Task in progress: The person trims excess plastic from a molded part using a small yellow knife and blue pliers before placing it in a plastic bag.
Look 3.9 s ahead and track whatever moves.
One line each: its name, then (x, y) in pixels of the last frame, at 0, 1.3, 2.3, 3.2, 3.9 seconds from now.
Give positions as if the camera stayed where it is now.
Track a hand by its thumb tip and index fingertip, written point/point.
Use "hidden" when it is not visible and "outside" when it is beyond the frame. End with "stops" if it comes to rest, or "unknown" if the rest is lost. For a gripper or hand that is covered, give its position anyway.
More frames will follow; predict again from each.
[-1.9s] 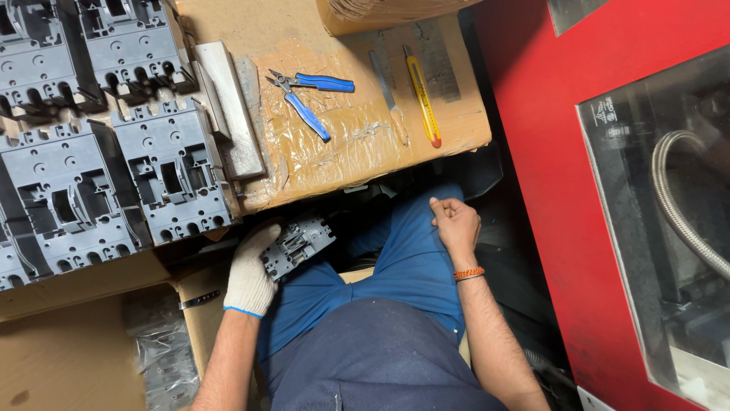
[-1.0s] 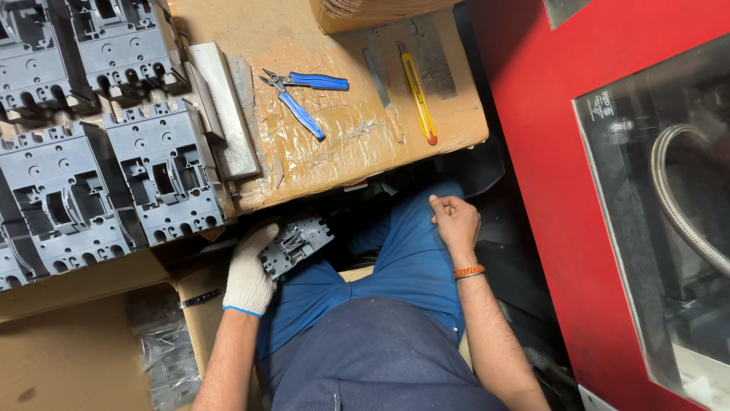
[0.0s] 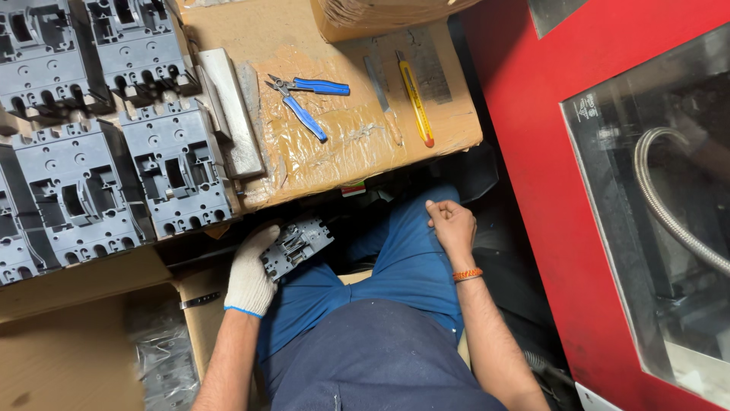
gray molded plastic part: (297, 247) (300, 258) (351, 118) (345, 121) (331, 139)
blue-handled cutting pliers: (301, 98) (321, 101) (418, 221) (377, 180) (376, 171)
left hand: (273, 231)/(274, 227) (270, 243)/(279, 234) (382, 108)/(354, 107) (383, 95)/(353, 93) (376, 93)/(349, 83)
right hand: (428, 203)/(431, 212) (317, 115)/(326, 99) (402, 238)/(408, 204) (374, 197)/(383, 149) (383, 190)/(377, 155)

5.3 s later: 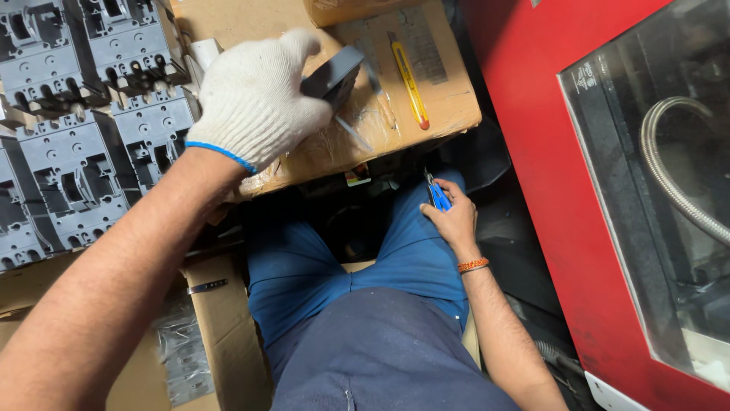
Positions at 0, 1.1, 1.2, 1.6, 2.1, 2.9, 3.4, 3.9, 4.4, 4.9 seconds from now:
gray molded plastic part: (331, 80) (318, 115) (318, 121) (323, 116) (320, 116) (312, 122) (320, 119) stops
blue-handled cutting pliers: (437, 194) (435, 195) (433, 197) (391, 181) (358, 162) (419, 186) (463, 182) (453, 186) stops
left hand: (328, 87)/(314, 39) (330, 94)/(327, 65) (336, 93)/(324, 79) (349, 82)/(324, 71) (350, 80)/(326, 68) (348, 82)/(327, 76) (355, 78)/(328, 65) stops
right hand: (422, 205)/(437, 182) (418, 204)/(434, 185) (416, 204)/(428, 185) (375, 203)/(393, 152) (348, 178)/(357, 133) (409, 196)/(402, 188) (471, 161)/(462, 169) (456, 169)/(448, 167) (446, 172)/(444, 166) (443, 171)/(444, 165)

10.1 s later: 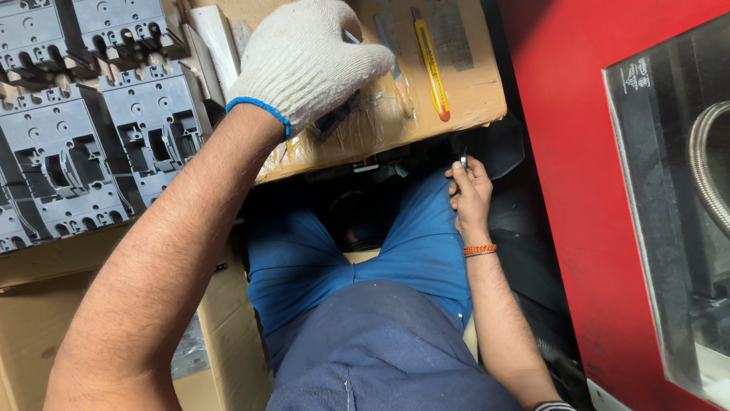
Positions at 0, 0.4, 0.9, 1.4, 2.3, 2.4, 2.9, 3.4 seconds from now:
gray molded plastic part: (338, 104) (339, 103) (338, 104) (340, 105) (342, 106) (343, 106) (347, 76) (325, 206)
blue-handled cutting pliers: (463, 170) (462, 170) (462, 171) (463, 170) (463, 172) (463, 173) (464, 175) (460, 194)
left hand: (381, 60)/(352, 46) (385, 62)/(351, 46) (381, 64)/(350, 49) (385, 66)/(351, 49) (391, 69)/(356, 54) (388, 69)/(352, 59) (375, 97)/(350, 71) (332, 220)/(335, 188)
right hand: (456, 163)/(457, 155) (454, 163)/(457, 155) (455, 163)/(456, 154) (455, 163)/(458, 155) (456, 165)/(458, 156) (456, 165)/(458, 156) (458, 170)/(460, 161) (451, 198)/(453, 180)

